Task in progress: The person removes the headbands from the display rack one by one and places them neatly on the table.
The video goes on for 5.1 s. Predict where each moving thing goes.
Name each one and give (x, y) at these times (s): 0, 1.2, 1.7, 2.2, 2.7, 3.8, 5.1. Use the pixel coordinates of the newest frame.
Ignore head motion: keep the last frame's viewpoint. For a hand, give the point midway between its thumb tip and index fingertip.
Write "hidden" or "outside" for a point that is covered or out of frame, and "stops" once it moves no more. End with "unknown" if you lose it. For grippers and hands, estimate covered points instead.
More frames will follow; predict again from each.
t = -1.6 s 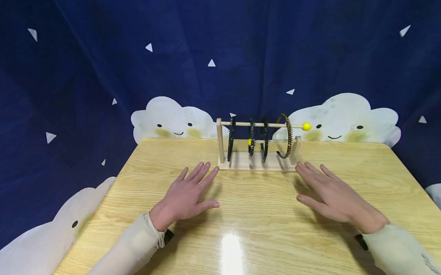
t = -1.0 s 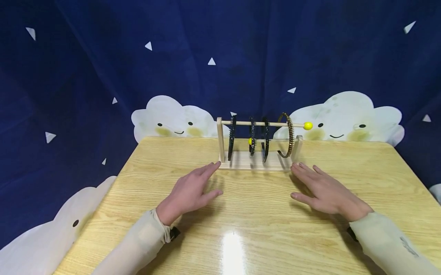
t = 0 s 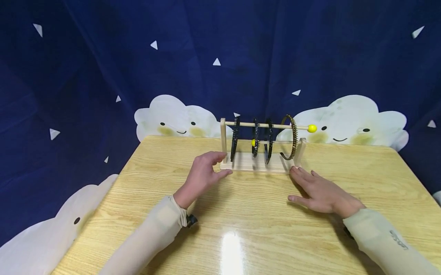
black toothed headband: (235, 138) (235, 138) (235, 138) (234, 138) (233, 136) (234, 116) (229, 100)
left hand: (231, 162) (238, 130) (241, 127) (240, 129) (239, 128) (230, 113) (222, 102)

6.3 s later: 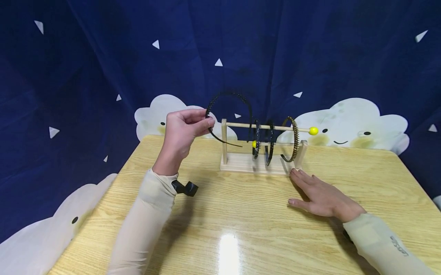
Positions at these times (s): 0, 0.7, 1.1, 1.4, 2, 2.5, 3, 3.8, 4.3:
black toothed headband: (229, 116) (239, 159) (244, 171) (249, 180) (255, 193) (259, 194) (259, 193) (261, 195) (262, 195)
left hand: (214, 117) (220, 152) (226, 162) (231, 168) (241, 179) (245, 182) (245, 181) (248, 183) (250, 184)

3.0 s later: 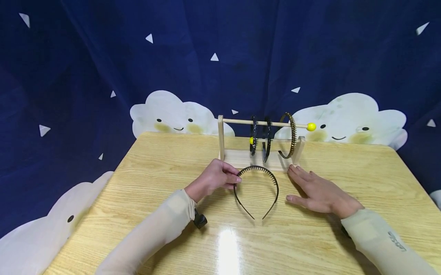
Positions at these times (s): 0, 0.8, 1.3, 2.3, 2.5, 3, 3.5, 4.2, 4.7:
left hand: (242, 178) (246, 180) (247, 181) (248, 184) (248, 184) (248, 185) (247, 179) (247, 156) (249, 134)

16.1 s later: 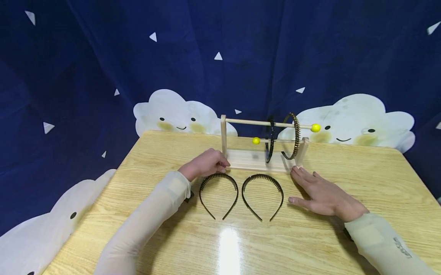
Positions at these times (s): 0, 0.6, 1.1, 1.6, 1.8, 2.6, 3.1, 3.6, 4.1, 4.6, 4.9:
glossy black headband: (271, 140) (271, 140) (271, 140) (271, 140) (271, 140) (270, 137) (277, 138) (275, 140) (276, 137) (278, 131) (280, 128)
left hand: (229, 171) (232, 156) (246, 141) (263, 127) (270, 125) (276, 127) (278, 127) (279, 126) (282, 121) (285, 116) (287, 114)

